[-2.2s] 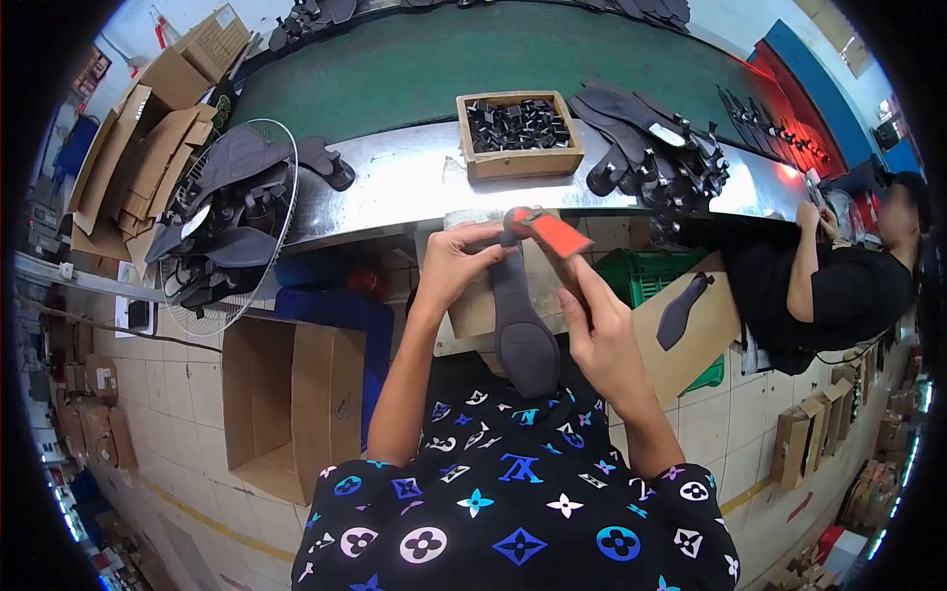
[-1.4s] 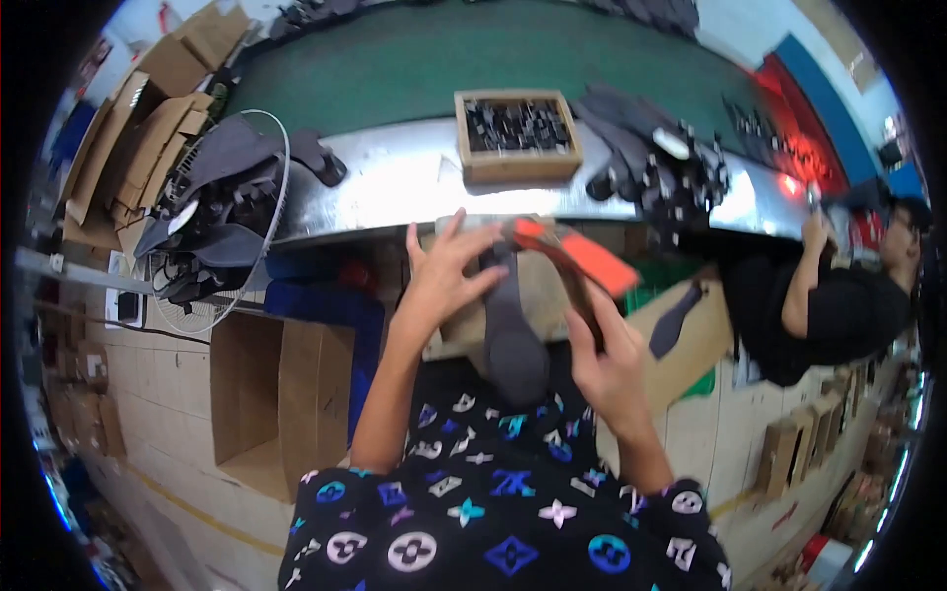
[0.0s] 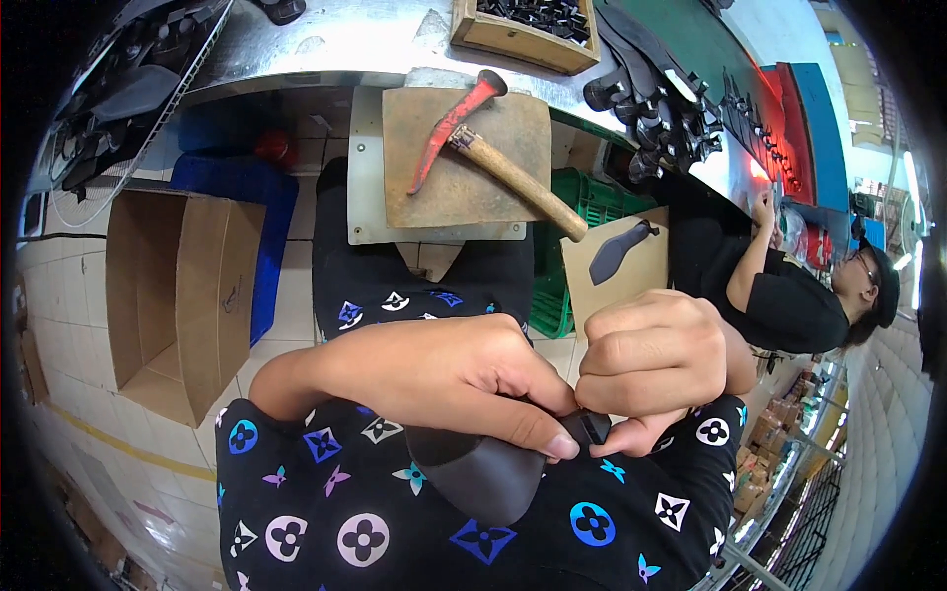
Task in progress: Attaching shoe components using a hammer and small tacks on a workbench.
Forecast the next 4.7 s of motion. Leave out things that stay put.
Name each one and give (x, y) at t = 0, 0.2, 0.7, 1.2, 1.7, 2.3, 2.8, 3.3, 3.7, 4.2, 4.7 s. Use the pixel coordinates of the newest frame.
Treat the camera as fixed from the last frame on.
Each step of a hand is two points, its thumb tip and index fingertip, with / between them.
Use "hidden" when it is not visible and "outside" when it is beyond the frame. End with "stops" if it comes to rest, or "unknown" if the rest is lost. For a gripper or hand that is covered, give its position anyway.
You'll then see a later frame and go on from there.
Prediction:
red-headed hammer with wooden handle: (496, 163) (496, 163) (496, 163) (496, 163) (496, 163) (496, 163) (496, 163) (496, 163) (483, 149) (500, 143) (626, 285)
black heeled shoe sole: (488, 458) (493, 468) (506, 400) (317, 97) outside outside stops
black heeled shoe sole: hidden hidden hidden hidden hidden hidden (689, 74) (757, 45) hidden (467, 74) (488, 172)
left hand: (565, 454)/(543, 445) (574, 452)/(540, 436) (559, 354)/(575, 313) (299, 86)/(300, 44) outside unknown
right hand: (588, 431)/(581, 393) (596, 425)/(584, 380) (576, 321)/(551, 286) (586, 212)/(645, 156) (595, 243)/(608, 209) (648, 176)/(660, 162) (652, 84)/(674, 75) (712, 67)/(696, 58) (484, 212)/(548, 135) (485, 192)/(550, 162) (584, 265)/(583, 253)

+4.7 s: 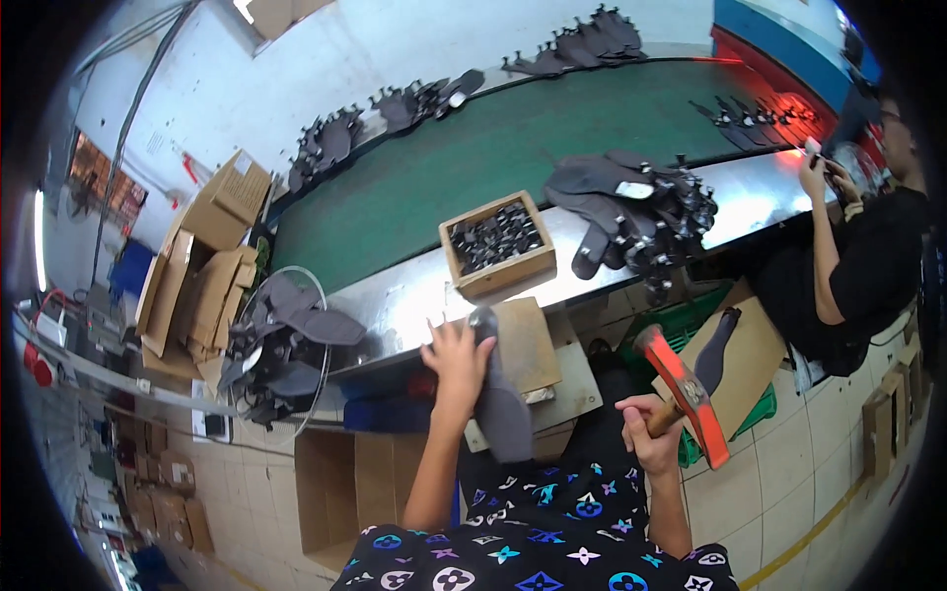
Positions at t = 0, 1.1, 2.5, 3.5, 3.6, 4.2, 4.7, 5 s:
red-headed hammer with wooden handle: (678, 406) (649, 368) (548, 282) (513, 317) (516, 323) (521, 349) (558, 325) (501, 371)
black heeled shoe sole: (500, 392) (480, 388) (510, 391) (547, 398) (546, 401) (547, 398) (540, 410) (540, 504)
small black heel tip: hidden hidden (516, 321) (513, 330) (512, 331) (512, 332) (507, 355) (523, 442)
left hand: (495, 347)/(475, 309) (486, 239)/(484, 235) (504, 328)/(497, 315) (513, 341)/(510, 325) (513, 342)/(511, 326) (520, 355)/(468, 295) (511, 369)/(507, 356) (524, 456)/(519, 465)
right hand: (623, 413)/(622, 404) (616, 372)/(608, 358) (523, 333)/(525, 325) (524, 354)/(522, 323) (531, 361)/(529, 326) (553, 379)/(547, 341) (568, 364)/(566, 333) (537, 379)/(524, 351)

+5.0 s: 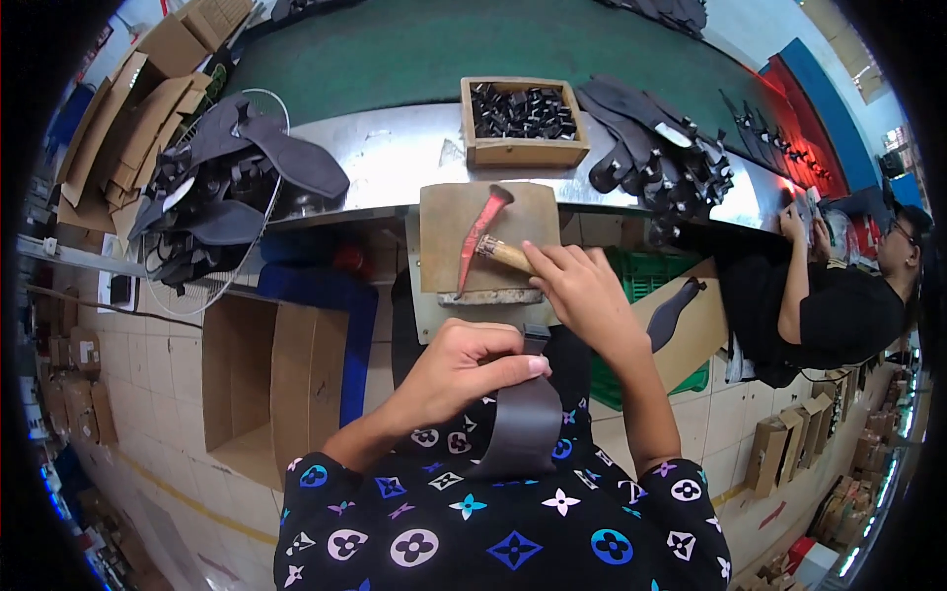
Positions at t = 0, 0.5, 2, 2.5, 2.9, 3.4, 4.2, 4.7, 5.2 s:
red-headed hammer with wooden handle: (506, 254) (501, 254) (642, 339) (665, 377) (661, 347) (652, 352) (665, 310) (679, 246) (543, 173)
black heeled shoe sole: (518, 421) (521, 455) hidden hidden hidden hidden hidden hidden hidden
black heeled shoe sole: hidden hidden (652, 108) (667, 117) (515, 173) (478, 289) (478, 289) (478, 289) (496, 297)
small black heel tip: (533, 346) (552, 378) hidden hidden hidden hidden hidden hidden hidden
small black heel tip: hidden hidden hidden hidden hidden hidden (533, 132) (563, 263) (502, 200)
left hand: (537, 363)/(518, 372) (551, 411)/(566, 429) (643, 155)/(632, 124) (707, 142)/(697, 127) (499, 66)/(520, 55) (501, 149)/(498, 138) (515, 147)/(533, 135) (529, 274)/(540, 241) (496, 219)/(494, 200)
right hand: (539, 274)/(532, 239) (573, 395)/(533, 364) (612, 352)/(605, 357) (637, 374)/(630, 377) (627, 343)/(619, 348) (621, 340)/(611, 345) (628, 285)/(616, 274) (583, 269)/(578, 250) (514, 203)/(515, 192)

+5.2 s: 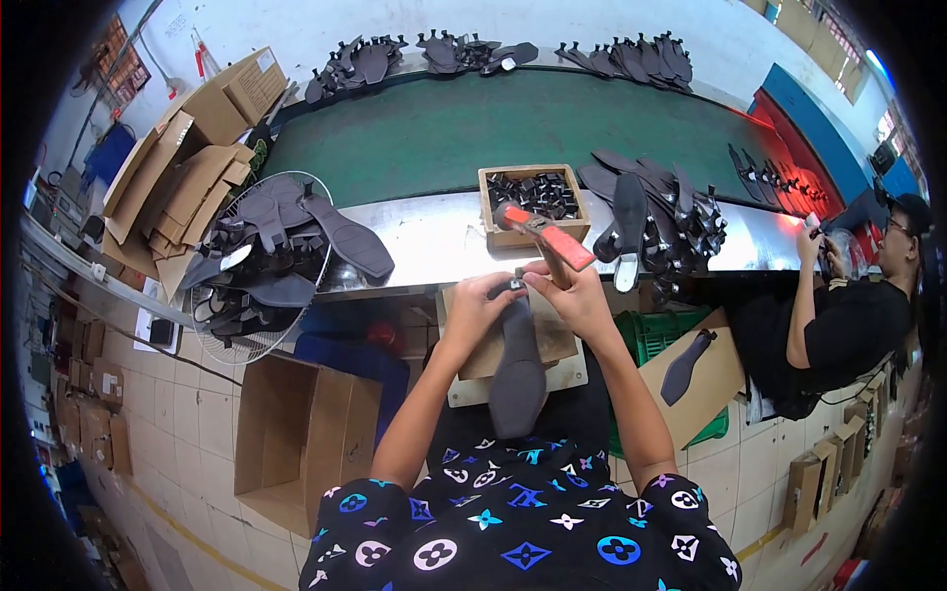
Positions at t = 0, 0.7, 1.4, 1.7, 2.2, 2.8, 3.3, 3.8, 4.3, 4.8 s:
red-headed hammer with wooden handle: (550, 251) (532, 261) (527, 275) (576, 284) (557, 291) (566, 316) (519, 330) (526, 345) stops
black heeled shoe sole: (518, 363) (522, 368) (524, 370) (522, 370) (522, 371) (522, 379) (536, 467) (547, 537) (572, 557) (567, 523)
small black heel tip: (518, 276) (516, 282) (517, 286) (517, 287) (515, 290) (517, 294) (538, 376) (574, 454) (587, 476) (566, 407)
left hand: (514, 294)/(512, 277) (514, 299)/(512, 277) (515, 296)/(514, 276) (515, 298)/(519, 282) (520, 309)/(502, 256) (518, 315)/(511, 270) (537, 400)/(532, 407) (551, 474)/(571, 481) (556, 500)/(569, 502) (554, 446)/(563, 440)
right hand: (527, 279)/(528, 269) (530, 287)/(528, 270) (533, 294)/(533, 277) (570, 317)/(570, 287) (570, 328)/(572, 294) (566, 349)/(569, 311) (548, 340)/(539, 313) (579, 466)/(560, 438) (576, 482)/(572, 458) (587, 442)/(559, 383)

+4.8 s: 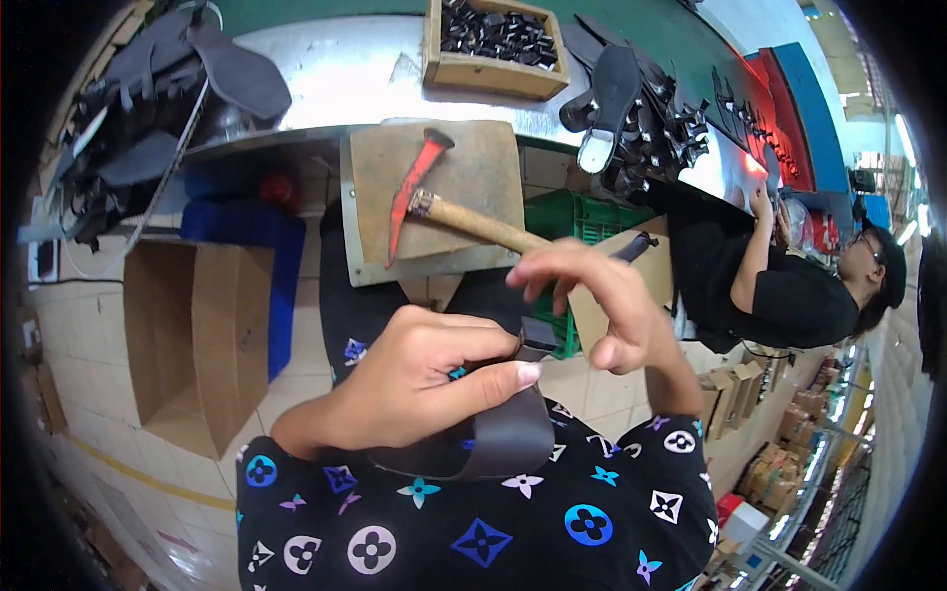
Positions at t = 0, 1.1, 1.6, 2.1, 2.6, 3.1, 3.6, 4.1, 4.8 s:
red-headed hammer with wooden handle: (456, 216) (456, 216) (456, 216) (554, 329) (601, 298) (682, 219) (616, 162) (487, 115) (521, 108)
black heeled shoe sole: (496, 436) (624, 269) stops
black heeled shoe sole: (610, 100) (627, 105) (808, 173) (506, 213) (557, 248) (557, 248) (437, 215) (449, 249) (450, 252)
small black heel tip: hidden hidden hidden hidden hidden (613, 182) (553, 183) (461, 138) (455, 148)
left hand: (523, 393)/(529, 379) (507, 244)/(483, 144) (504, 140)/(548, 134) (432, 167)/(418, 113) (452, 37)/(447, 32) (594, 183)/(600, 125) (459, 141)/(449, 87) (450, 158)/(448, 136) (450, 162)/(455, 139)
right hand: (569, 392)/(528, 296) (600, 148)/(613, 140) (511, 241)/(574, 158) (532, 337)/(536, 343) (584, 294)/(574, 298) (647, 224)/(641, 195) (563, 197)/(562, 176) (478, 144)/(476, 130) (518, 161)/(520, 139)

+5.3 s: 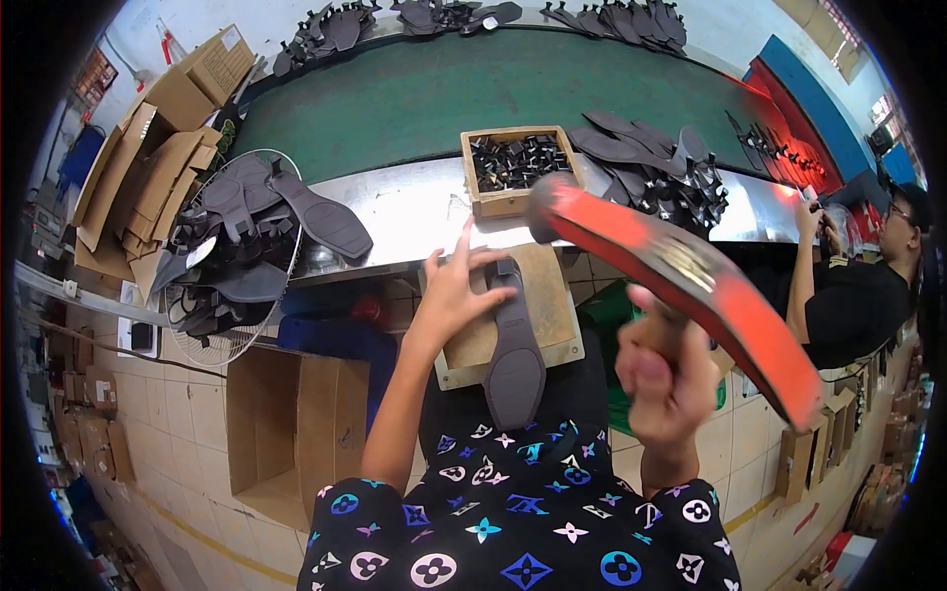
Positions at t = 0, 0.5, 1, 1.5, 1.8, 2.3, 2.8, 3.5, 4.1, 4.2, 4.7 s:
red-headed hammer with wooden handle: (669, 303) (556, 294) (528, 313) (525, 319) (525, 319) (525, 319) (525, 319) (571, 354) (672, 375) (666, 368) (671, 356)
black heeled shoe sole: (513, 352) (519, 357) (547, 458) (564, 492) (561, 485) (396, 339) (292, 319) (192, 295) stops
black heeled shoe sole: hidden hidden hidden hidden hidden hidden (573, 183) (490, 345) (499, 331) stops
small black heel tip: (505, 267) (526, 315) (556, 383) (582, 430) (575, 423) hidden hidden hidden hidden hidden hidden
left hand: (511, 295)/(474, 226) (514, 296)/(503, 255) (551, 413)/(557, 413) (579, 451)/(597, 450) (571, 448)/(583, 423) (383, 315)/(378, 285) (506, 282)/(458, 213) (490, 288)/(457, 250) (518, 163)/(514, 159) (519, 165)/(520, 158) (534, 146)/(531, 136)
right hand: (611, 337)/(622, 289) (569, 335)/(571, 311) (541, 326)/(537, 298) (616, 426)/(556, 435) (565, 431)/(542, 406) (663, 214)/(666, 199) (616, 195)/(611, 195) (580, 371)/(594, 359) (648, 375)/(646, 383) (641, 367)/(639, 377) (643, 357)/(638, 352)

